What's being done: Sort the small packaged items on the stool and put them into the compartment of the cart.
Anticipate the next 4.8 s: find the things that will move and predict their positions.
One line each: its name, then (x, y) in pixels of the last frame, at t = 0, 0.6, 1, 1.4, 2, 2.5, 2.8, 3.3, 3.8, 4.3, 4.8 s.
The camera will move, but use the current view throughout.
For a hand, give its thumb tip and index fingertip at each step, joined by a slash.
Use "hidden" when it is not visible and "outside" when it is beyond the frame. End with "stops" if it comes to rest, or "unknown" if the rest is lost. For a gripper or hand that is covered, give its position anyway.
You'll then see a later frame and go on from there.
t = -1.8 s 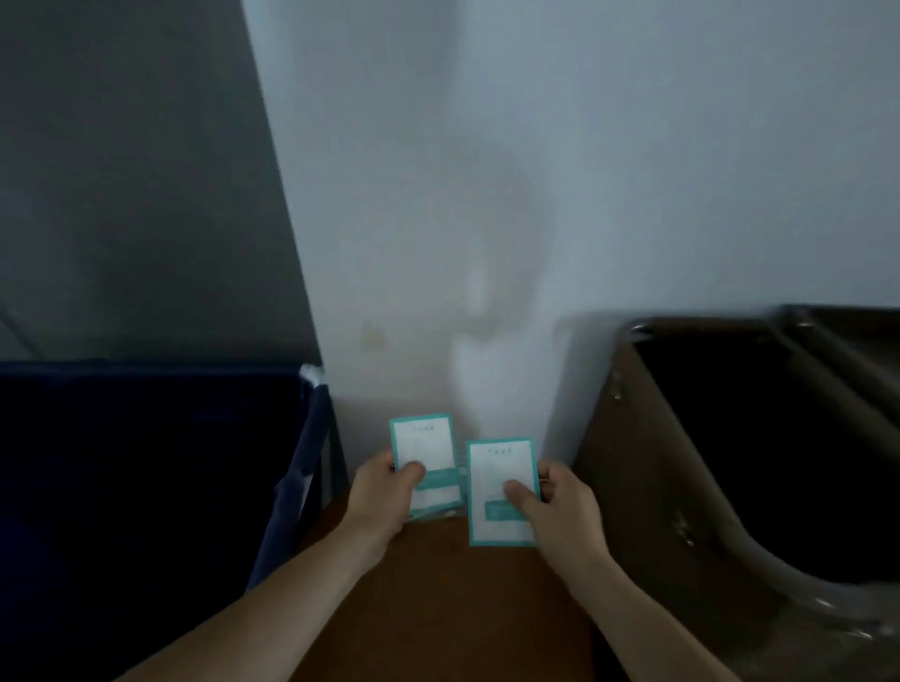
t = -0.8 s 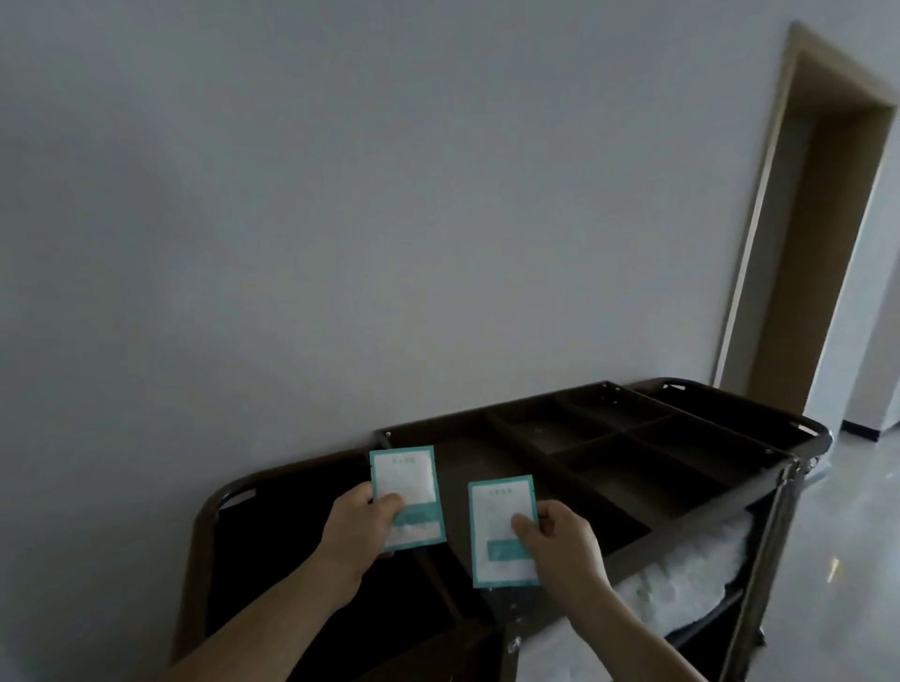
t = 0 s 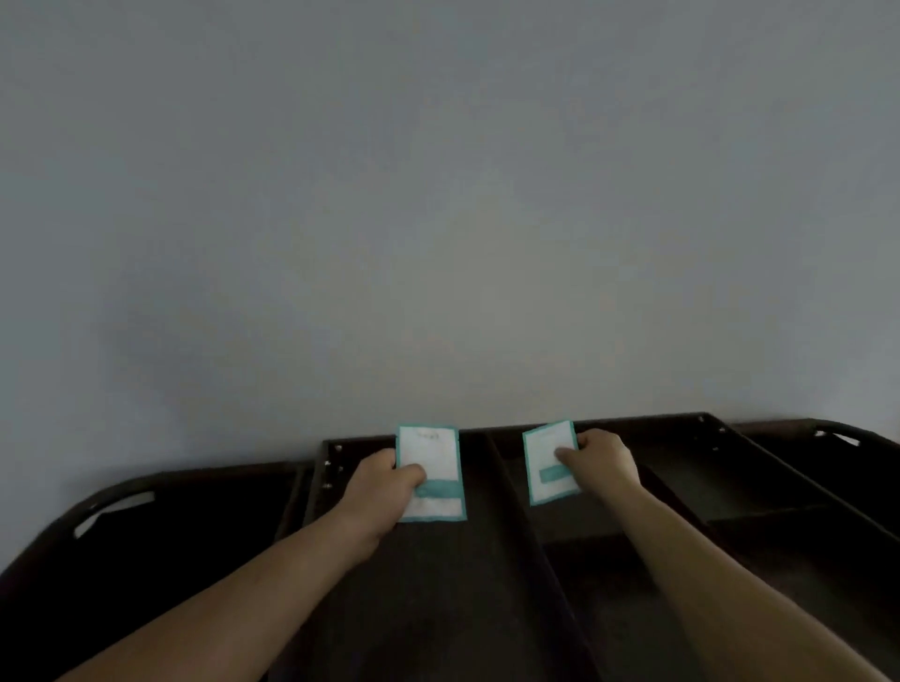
small white sachet with teal border: (551, 461) (521, 484) stops
small white sachet with teal border: (430, 474) (456, 473) (507, 449) (534, 475) (537, 482) hidden hidden hidden hidden hidden hidden
left hand: (422, 475)/(427, 471) (449, 473)/(449, 469) (506, 451)/(502, 447) (473, 458)/(474, 462) (400, 493)/(402, 495) outside outside outside outside outside outside
right hand: (559, 451)/(565, 456) (520, 477)/(541, 473) (515, 436)/(513, 444) (535, 475)/(549, 477) (535, 460)/(546, 452) (91, 608)/(164, 538) outside outside outside outside outside

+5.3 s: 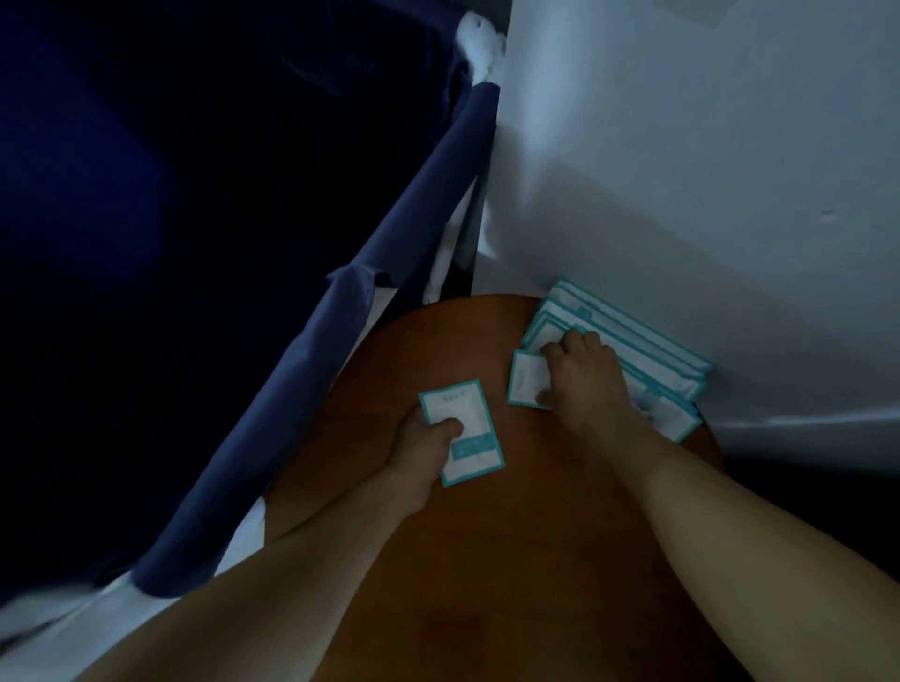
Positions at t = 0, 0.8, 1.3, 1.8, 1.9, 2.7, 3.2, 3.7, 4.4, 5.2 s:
small white sachet with teal border: (463, 432) (493, 457) hidden hidden hidden hidden hidden hidden hidden hidden
small white sachet with teal border: (537, 380) (788, 503) hidden hidden hidden hidden hidden hidden hidden hidden
left hand: (458, 430)/(460, 411) (479, 457)/(485, 424) unknown
right hand: (540, 394)/(550, 352) (727, 460)/(774, 421) unknown

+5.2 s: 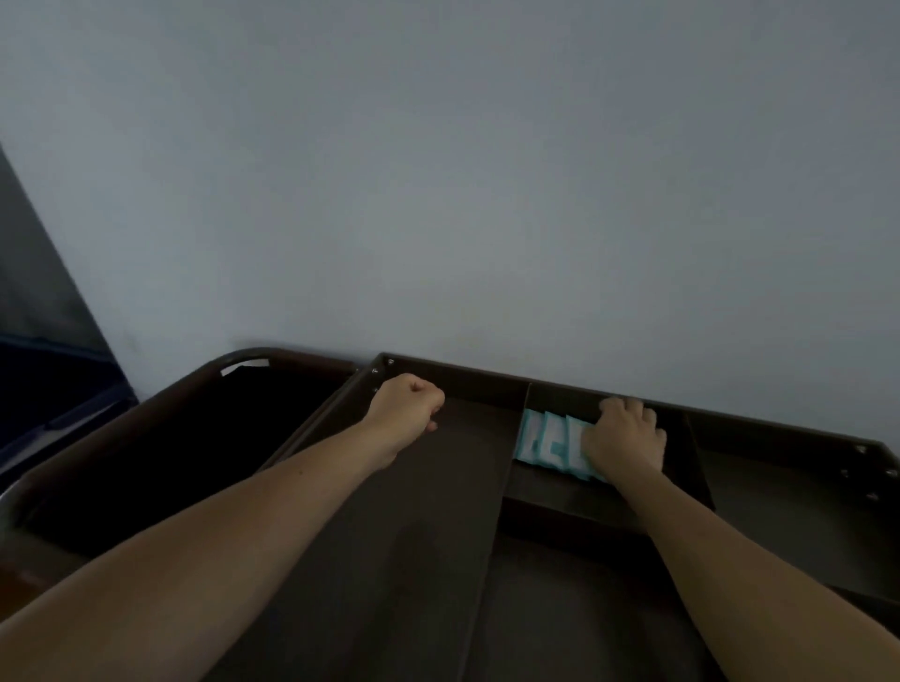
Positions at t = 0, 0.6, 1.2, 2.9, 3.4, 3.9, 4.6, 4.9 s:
translucent packet with dark razor: hidden hidden hidden (181, 493) (149, 501) (140, 510) (86, 412) (47, 361)
translucent packet with dark razor: hidden hidden hidden hidden (146, 513) (145, 529) (93, 449) (20, 391)
left hand: (438, 401)/(440, 405) (36, 455)/(41, 438) outside (133, 502)/(137, 497) (136, 528)/(166, 502) (119, 518)/(129, 511) (65, 422)/(71, 427) (36, 366)/(48, 371)
right hand: (594, 427)/(607, 410) (118, 419)/(176, 379) outside (192, 499)/(201, 495) (142, 505)/(142, 509) (141, 535)/(169, 523) (99, 454)/(99, 460) (41, 404)/(35, 387)

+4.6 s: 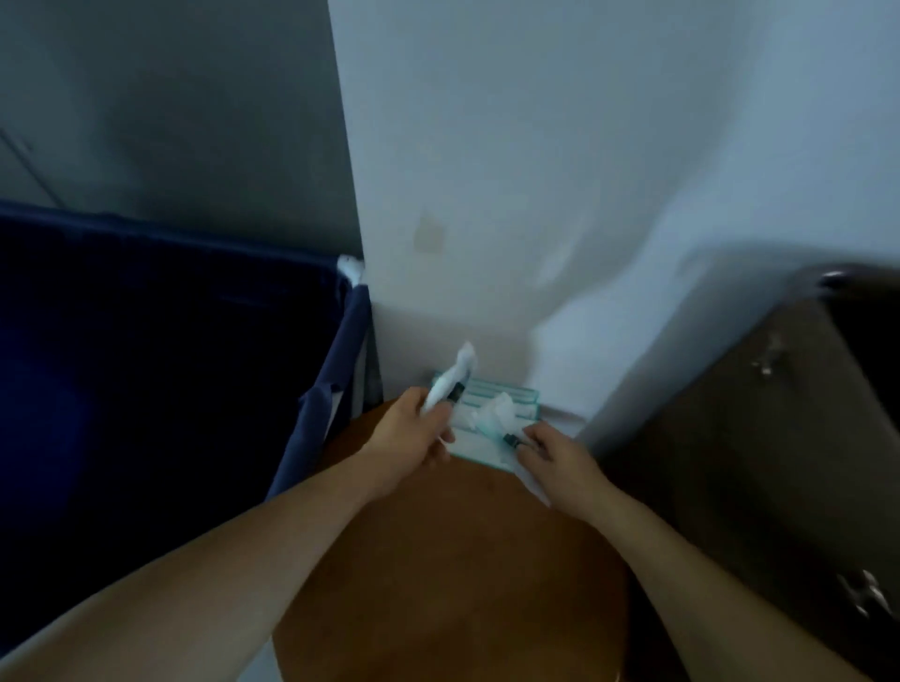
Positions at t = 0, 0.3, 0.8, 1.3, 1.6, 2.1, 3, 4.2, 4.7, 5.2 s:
translucent packet with dark razor: (450, 378) (533, 322) outside hidden hidden outside outside outside outside outside
translucent packet with dark razor: (512, 440) (652, 406) outside hidden hidden outside outside outside stops
left hand: (444, 403)/(442, 406) (529, 335)/(539, 340) outside unknown
right hand: (514, 445)/(516, 453) (665, 429)/(672, 401) unknown

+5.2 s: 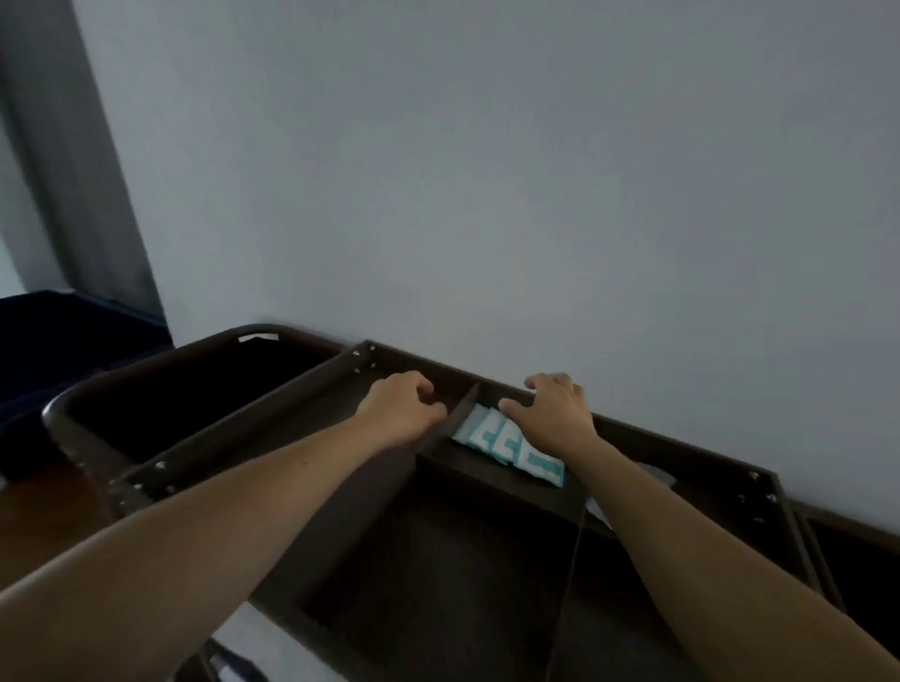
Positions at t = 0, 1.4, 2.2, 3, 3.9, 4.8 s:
long white packet with teal border: hidden (203, 450) (203, 450) (203, 450) (181, 450) (157, 390)
long white packet with teal border: hidden (217, 436) (217, 436) (217, 436) (217, 436) (188, 413)
left hand: (444, 407)/(430, 387) outside (74, 366)/(86, 361) (158, 425)/(162, 430) (164, 441)/(184, 436) (137, 394)/(141, 388)
right hand: (501, 400)/(527, 386) outside/(14, 346) (109, 366)/(112, 363) (189, 439)/(209, 441) (185, 439)/(186, 444) (182, 419)/(189, 414)

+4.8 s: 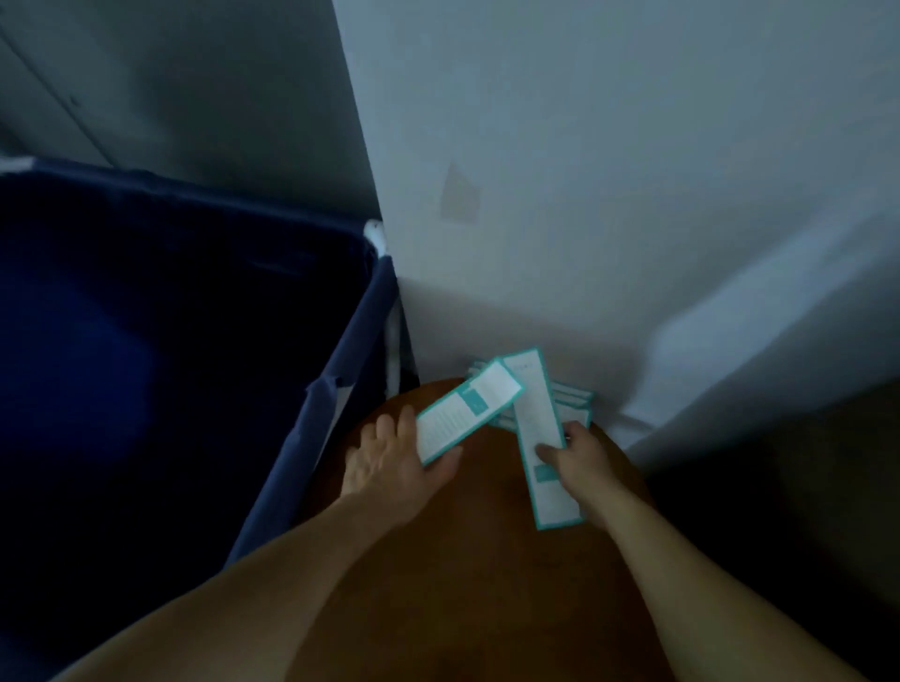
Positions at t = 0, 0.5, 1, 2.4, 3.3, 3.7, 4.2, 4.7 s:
long white packet with teal border: (461, 412) (505, 495) hidden hidden hidden hidden hidden hidden
long white packet with teal border: (541, 439) (774, 522) hidden hidden hidden hidden hidden hidden
left hand: (453, 445)/(408, 407) (505, 508)/(508, 485) unknown
right hand: (536, 452)/(544, 440) (755, 510)/(774, 547) unknown

